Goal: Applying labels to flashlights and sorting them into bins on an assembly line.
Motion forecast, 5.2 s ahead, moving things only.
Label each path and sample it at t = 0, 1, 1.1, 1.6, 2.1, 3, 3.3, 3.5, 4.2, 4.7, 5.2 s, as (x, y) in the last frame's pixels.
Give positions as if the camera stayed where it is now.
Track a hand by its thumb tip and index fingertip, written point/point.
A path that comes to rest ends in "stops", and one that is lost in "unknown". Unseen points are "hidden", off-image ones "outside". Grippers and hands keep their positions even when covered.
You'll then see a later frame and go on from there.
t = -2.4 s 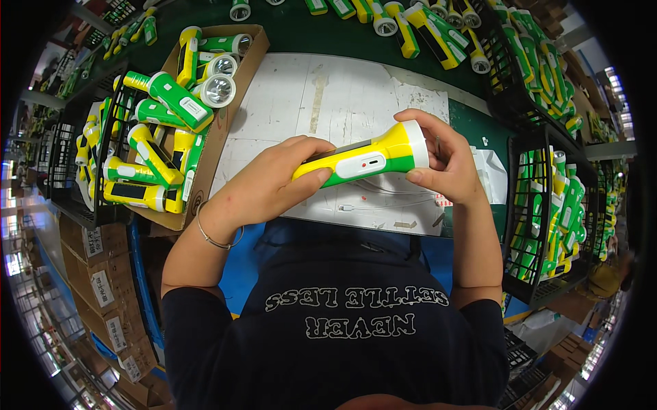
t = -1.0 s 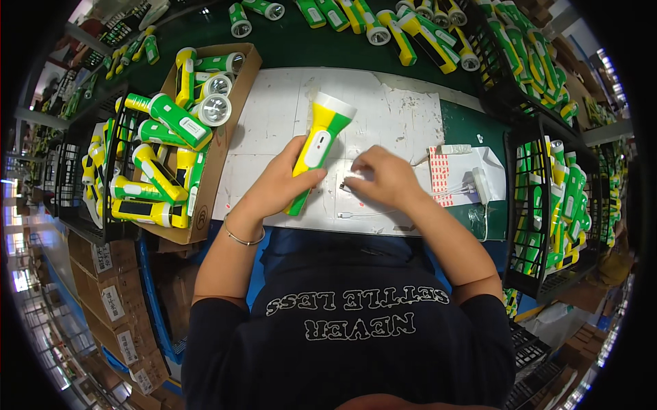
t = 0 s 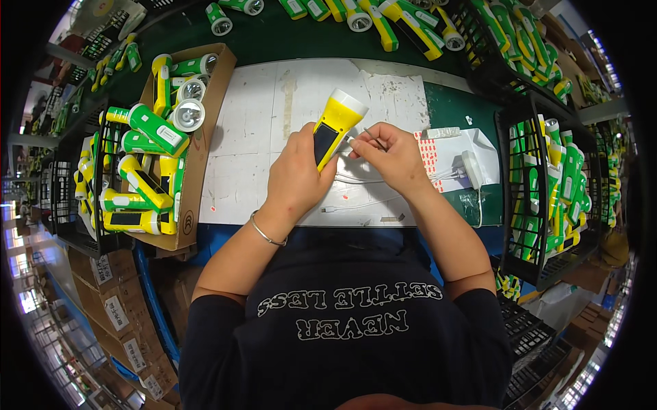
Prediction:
green and yellow flashlight: (331, 133) (310, 156) (311, 157) (307, 173) (312, 175) (310, 178) (312, 181) (311, 182) (308, 159) (302, 167) (292, 169)
flat metal blade with taped handle: (440, 133) (435, 125) (438, 112) (370, 161) (362, 177) (354, 176) (357, 180) (357, 182) (389, 138) (377, 145) (343, 173)
white charging cable: (368, 150) (346, 162) stops
left hand: (333, 161)/(313, 126) (283, 133)/(321, 126) (286, 134)/(322, 127) (321, 177)/(314, 127) (344, 202)/(317, 134) (339, 191)/(313, 129) (341, 194)/(314, 128) (341, 195)/(313, 128) (314, 148)/(303, 110) (299, 135)/(314, 131) (320, 186)/(294, 116)
right hand: (354, 146)/(357, 146) (451, 128)/(448, 123) (447, 122)/(449, 120) (370, 184)/(380, 161) (367, 185)/(364, 184) (361, 183)/(360, 188) (362, 185)/(362, 189) (363, 186)/(362, 189) (391, 147)/(387, 162) (382, 152)/(377, 167) (352, 177)/(353, 192)

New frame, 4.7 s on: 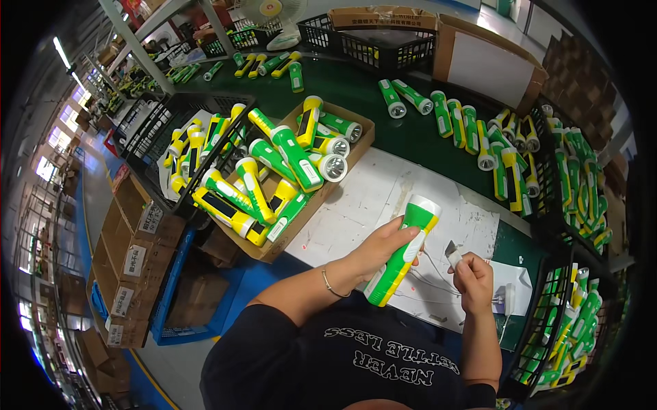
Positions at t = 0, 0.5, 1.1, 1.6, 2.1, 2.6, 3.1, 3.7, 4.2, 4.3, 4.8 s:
green and yellow flashlight: (403, 251) (401, 250) (409, 258) (409, 259) (395, 259) (421, 248) (419, 253) (425, 255) (593, 289) (588, 292) hidden
flat metal blade with taped handle: (455, 257) (426, 269) (423, 280) (425, 279) (470, 251) (484, 261) stops
left hand: (415, 229)/(421, 230) (417, 269)/(415, 214) (421, 289)/(418, 202) (422, 288)/(420, 205) (415, 246)/(409, 218) (427, 229)/(434, 231) (425, 230)/(431, 237) (428, 232)/(434, 244) (434, 226)/(451, 224) (439, 229)/(453, 226) (437, 245)/(441, 235)
right hand: (460, 263)/(451, 273) (440, 272)/(433, 283) (436, 278)/(432, 292) (436, 279)/(431, 288) (472, 253)/(476, 249) (411, 283)/(409, 274) (402, 286)/(401, 282) (407, 284)/(405, 283) (578, 304)/(579, 314) (579, 303)/(584, 314) (515, 216)/(528, 198)

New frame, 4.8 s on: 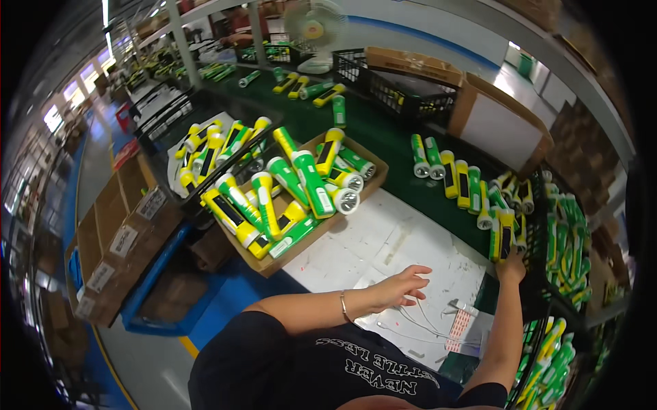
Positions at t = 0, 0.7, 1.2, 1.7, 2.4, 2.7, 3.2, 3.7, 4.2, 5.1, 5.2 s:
green and yellow flashlight: (504, 236) (439, 275) (411, 282) (414, 288) (419, 270) (411, 281) (426, 284) (423, 278) (444, 275) (411, 272) (409, 273)
white charging cable: (427, 321) (427, 321) (427, 321) (427, 321) (427, 321) (427, 321) (427, 321) (427, 321) (427, 321) (417, 296) (420, 293)
left hand: (427, 283)/(431, 275) (439, 263)/(447, 262) (417, 259)/(425, 271) (421, 266)/(426, 280) (418, 244)/(426, 255) (425, 273)/(424, 268) (385, 288)/(402, 272) (380, 279)/(392, 260) (406, 274)/(420, 251) (407, 288)/(410, 269) (406, 286)/(407, 266)
right hand: (500, 266)/(514, 250) (468, 303)/(439, 311) (407, 317)/(389, 322) (429, 314)/(418, 316) (389, 333)/(407, 338) (426, 291)/(440, 305) (439, 310)/(453, 275) (442, 308)/(458, 269) (460, 310)/(486, 264) (413, 296)/(420, 291) (417, 295)/(422, 293)

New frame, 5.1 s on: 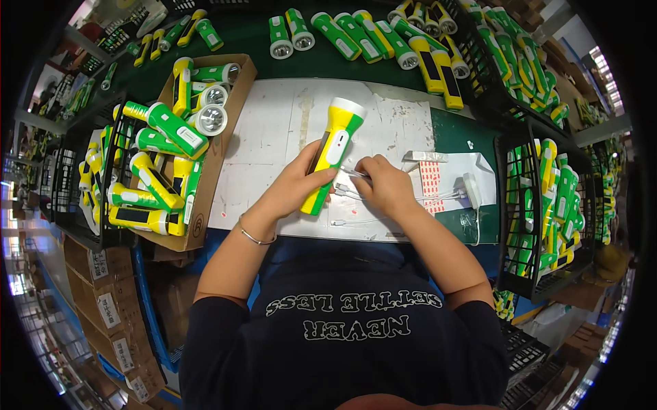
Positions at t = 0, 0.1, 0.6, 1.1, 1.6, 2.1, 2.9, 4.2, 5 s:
green and yellow flashlight: (332, 156) (332, 156) (352, 157) (355, 149) (387, 138) (553, 156) hidden hidden hidden
green and yellow flashlight: (448, 79) (448, 79) (448, 79) (448, 79) (448, 79) (448, 79) (359, 148) (360, 196) (357, 192)
white charging cable: (361, 175) (364, 170) (385, 161) (389, 158) (406, 175) (434, 204) stops
left hand: (336, 176)/(334, 150) (337, 173)/(329, 147) (355, 180)/(345, 147) (353, 180)/(341, 138) (367, 158)/(374, 131) (360, 154)/(363, 132) (349, 119)/(374, 127) (355, 126)/(379, 132) (380, 145)/(378, 143)
right hand: (357, 178)/(363, 167) (361, 174)/(366, 168) (377, 161)/(374, 167) (374, 159)/(375, 170) (390, 204)/(398, 182) (537, 146)/(552, 148) (377, 188)/(349, 208) (356, 240)/(343, 241) (333, 237)/(338, 249)

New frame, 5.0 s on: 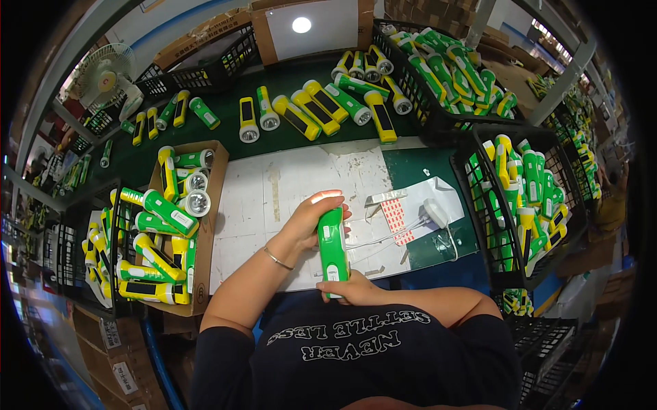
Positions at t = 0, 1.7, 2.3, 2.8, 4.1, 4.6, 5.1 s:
green and yellow flashlight: (332, 244) (313, 224) (315, 225) (305, 217) (300, 205) (332, 257) (331, 243)
white charging cable: (370, 242) (370, 242) (370, 242) (323, 239) (342, 233) (364, 235) (364, 235)
left hand: (340, 200)/(340, 197) (315, 208)/(315, 204) (281, 253)/(280, 233) (307, 247)/(296, 222) (306, 229)/(289, 203) (344, 264)/(350, 254) (338, 237)/(339, 227)
right hand: (317, 286)/(325, 296) (326, 233)/(352, 235) (347, 228)/(341, 192) (324, 242)/(328, 230) (339, 228)/(344, 230) (340, 213)/(343, 211) (347, 179)/(345, 194)

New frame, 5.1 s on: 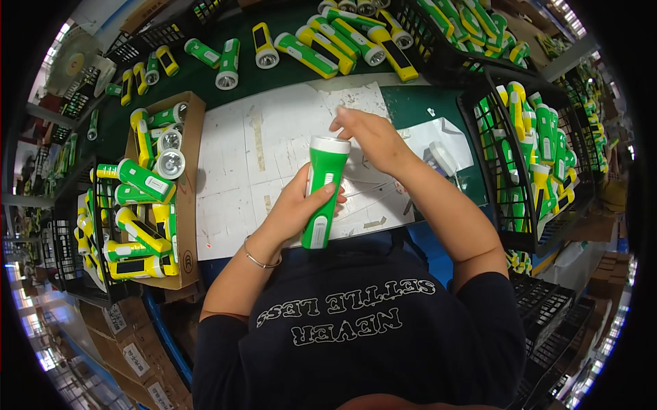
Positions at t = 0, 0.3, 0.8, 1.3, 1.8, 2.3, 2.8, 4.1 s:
green and yellow flashlight: (323, 192) (307, 185) (318, 172) (536, 102) hidden hidden hidden hidden
green and yellow flashlight: (393, 53) (393, 53) (393, 53) (393, 53) (391, 54) (331, 152) (315, 172) (308, 179)
left hand: (331, 186)/(331, 173) (302, 156)/(319, 159) (311, 142)/(327, 150) (292, 142)/(334, 139) (309, 157)/(330, 152) (307, 129)/(337, 127) (303, 141)/(323, 149) (311, 158)/(313, 152)
right hand: (338, 118)/(337, 136) (346, 160)/(342, 180) (318, 219)/(326, 228) (519, 126)/(522, 142) (408, 82)/(420, 69) (354, 168)/(347, 186) (340, 206)/(345, 204) (336, 176)/(365, 179)

